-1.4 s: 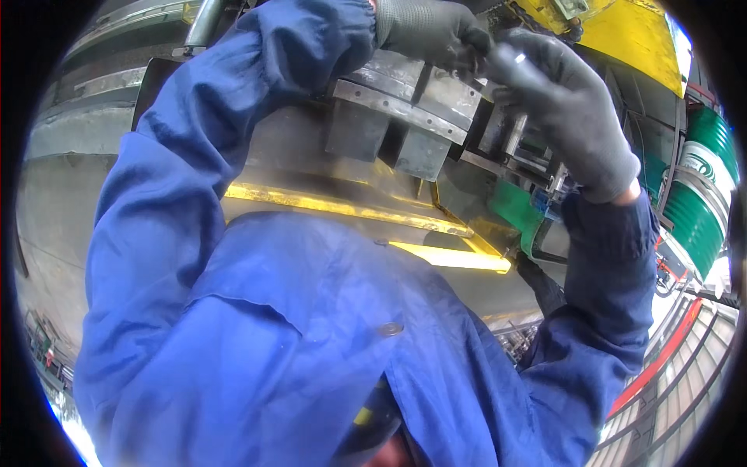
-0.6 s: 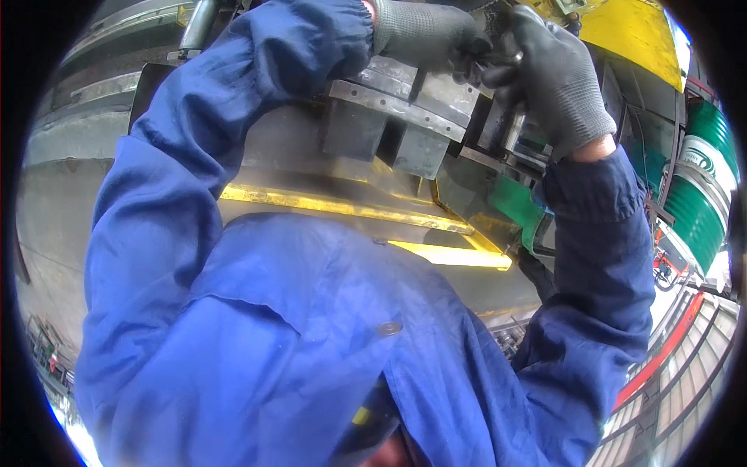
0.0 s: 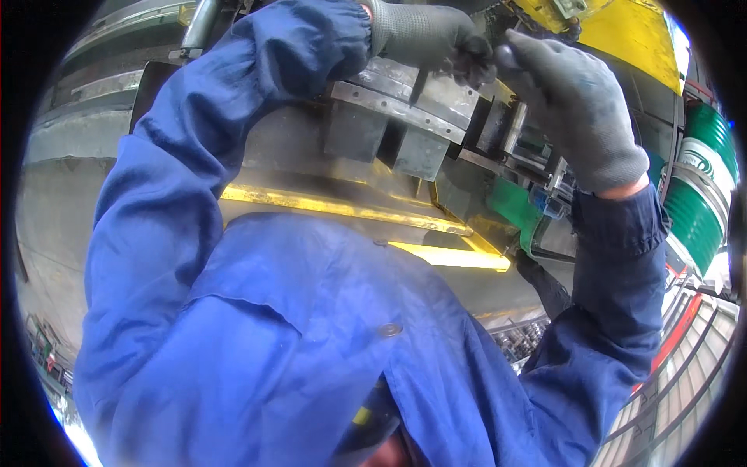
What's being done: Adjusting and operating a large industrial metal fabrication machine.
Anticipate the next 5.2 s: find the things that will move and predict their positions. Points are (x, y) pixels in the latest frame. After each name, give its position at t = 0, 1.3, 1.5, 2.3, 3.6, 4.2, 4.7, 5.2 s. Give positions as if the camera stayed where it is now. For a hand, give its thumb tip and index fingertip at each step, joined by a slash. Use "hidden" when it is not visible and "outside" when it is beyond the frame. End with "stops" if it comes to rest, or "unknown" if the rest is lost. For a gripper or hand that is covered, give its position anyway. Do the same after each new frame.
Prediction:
L-shaped metal hex key: (494, 58) (494, 61) (489, 60) (511, 51) (571, 38) (547, 65) (536, 74) (551, 80)
left hand: (477, 74)/(483, 79) (473, 76)/(485, 76) (476, 73)/(489, 72) (481, 69)/(492, 75) (535, 79)/(548, 87) (511, 85)/(527, 90) (496, 89)/(510, 96) (514, 88)/(525, 94)
right hand: (508, 53)/(520, 37) (490, 30)/(493, 45) (494, 27)/(487, 39) (535, 13)/(512, 46) (551, 52)/(550, 31) (547, 77)/(548, 50) (549, 89)/(548, 79) (534, 78)/(534, 69)

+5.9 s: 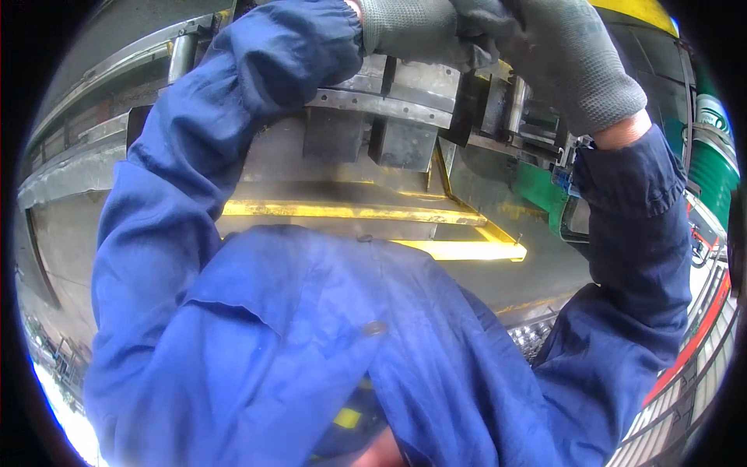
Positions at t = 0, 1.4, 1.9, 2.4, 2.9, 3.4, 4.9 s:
L-shaped metal hex key: hidden (505, 34) (500, 39) (494, 45) (488, 51) (494, 40) (512, 46)
left hand: (490, 58)/(492, 63) (468, 59)/(477, 68) (470, 58)/(478, 66) (479, 58)/(486, 64) (476, 61)/(481, 66) (493, 57)/(505, 64) (468, 57)/(482, 62)
right hand: (489, 22)/(497, 18) (511, 37)/(505, 23) (499, 61)/(497, 45) (494, 59)/(486, 53) (488, 63)/(473, 37) (495, 23)/(494, 26) (500, 45)/(487, 21)

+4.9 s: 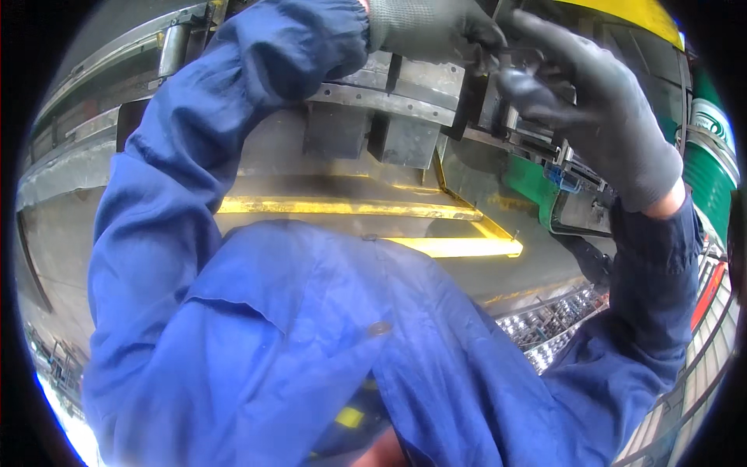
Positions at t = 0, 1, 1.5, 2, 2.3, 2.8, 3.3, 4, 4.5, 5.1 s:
L-shaped metal hex key: (525, 53) (511, 54) (509, 45) (513, 72) (514, 88) (542, 72) (517, 74) (528, 68) (536, 63) (514, 71)
left hand: (475, 58)/(489, 63) (476, 71)/(492, 76) (485, 63)/(499, 69) (486, 74)/(501, 84) (479, 75)/(498, 83) (477, 74)/(500, 82) (476, 73)/(493, 81) (487, 75)/(495, 80) (473, 67)/(493, 71) (480, 71)/(498, 79)
right hand: (522, 56)/(508, 28) (541, 60)/(534, 28) (533, 85)/(515, 36) (527, 120)/(508, 63) (511, 95)/(515, 63) (545, 49)/(517, 63) (547, 63)/(537, 38) (537, 42)/(524, 31) (561, 66)/(519, 41) (518, 67)/(516, 57)

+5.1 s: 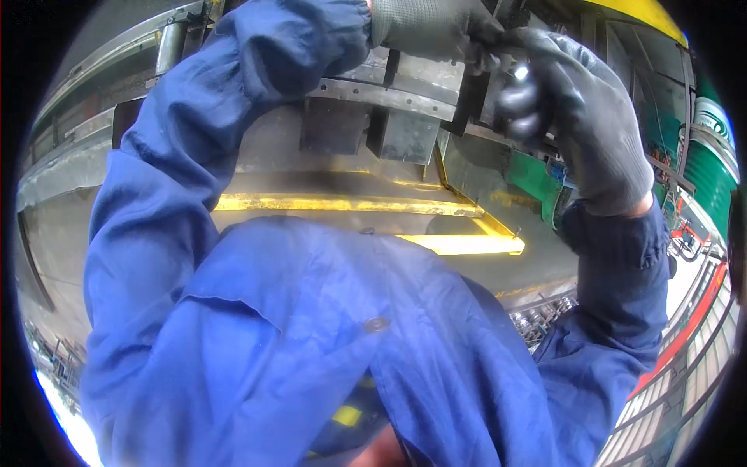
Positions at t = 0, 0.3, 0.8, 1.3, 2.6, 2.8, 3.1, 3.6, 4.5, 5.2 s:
L-shaped metal hex key: (518, 65) (518, 75) (542, 58) (520, 52) (517, 53) (517, 53) (508, 48) (536, 54) (534, 70) (511, 50)
left hand: (482, 65)/(501, 74) (489, 70)/(497, 80) (481, 61)/(484, 74) (484, 59)/(490, 71) (476, 65)/(494, 75) (472, 61)/(495, 71) (471, 60)/(498, 70) (477, 51)/(488, 64) (473, 71)/(494, 75) (467, 59)/(488, 65)
right hand: (522, 61)/(519, 51) (512, 54)/(505, 42) (558, 52)/(522, 39) (538, 80)/(537, 32) (546, 51)/(546, 15) (543, 73)/(535, 37) (532, 59)/(531, 34) (515, 37)/(500, 29) (554, 54)/(517, 40) (538, 40)/(530, 17)

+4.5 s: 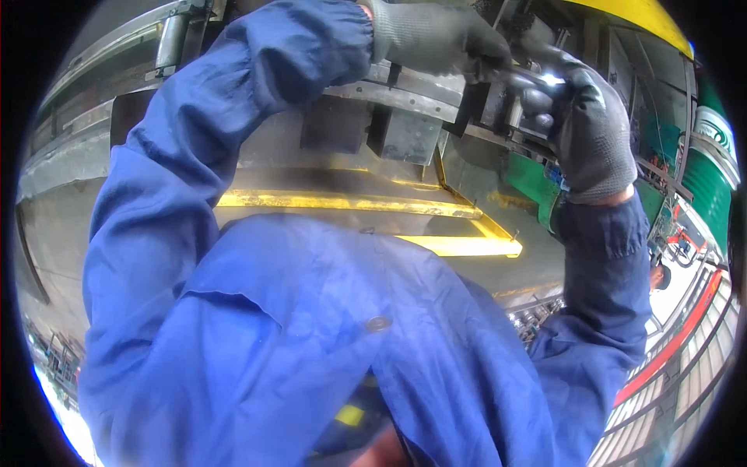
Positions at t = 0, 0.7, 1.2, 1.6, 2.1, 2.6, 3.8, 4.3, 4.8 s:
L-shaped metal hex key: (542, 77) (520, 56) (545, 58) (542, 61) (540, 64) (525, 51) (507, 58) (537, 61) (527, 62)
left hand: (480, 76)/(501, 80) (475, 63)/(495, 69) (479, 56)/(498, 62) (491, 75)/(500, 86) (482, 65)/(495, 72) (484, 65)/(499, 72) (499, 68)/(508, 78) (487, 69)/(498, 75) (480, 65)/(497, 75)
right hand: (563, 64)/(527, 47) (548, 48)/(541, 25) (535, 58)/(514, 35) (529, 5)/(513, 14) (565, 35)/(536, 35) (559, 54)/(554, 31) (500, 19)/(500, 38) (563, 40)/(535, 37) (575, 56)/(561, 46)

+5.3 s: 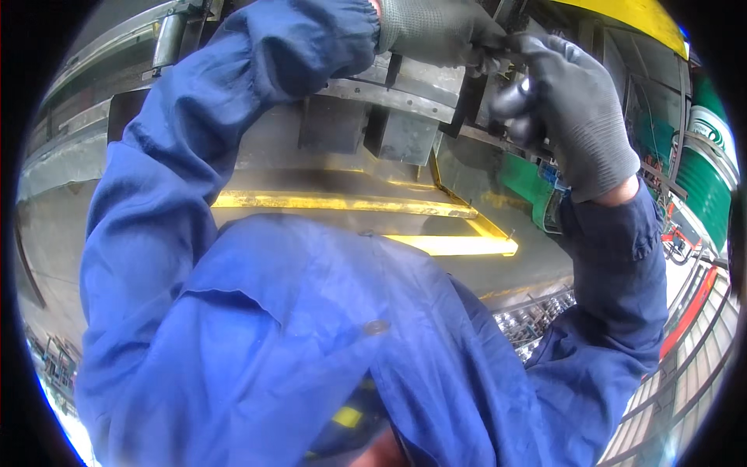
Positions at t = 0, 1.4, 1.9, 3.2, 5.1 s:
L-shaped metal hex key: (521, 70) (543, 61) (515, 54) (517, 63) (514, 67)
left hand: (484, 61)/(495, 69) (483, 64)/(496, 69) (484, 67)/(497, 72) (489, 75)/(503, 81) (491, 70)/(496, 76)
right hand: (519, 49)/(516, 38) (544, 44)/(537, 30) (534, 60)/(512, 19) (506, 33)/(505, 25) (511, 17)/(506, 21)

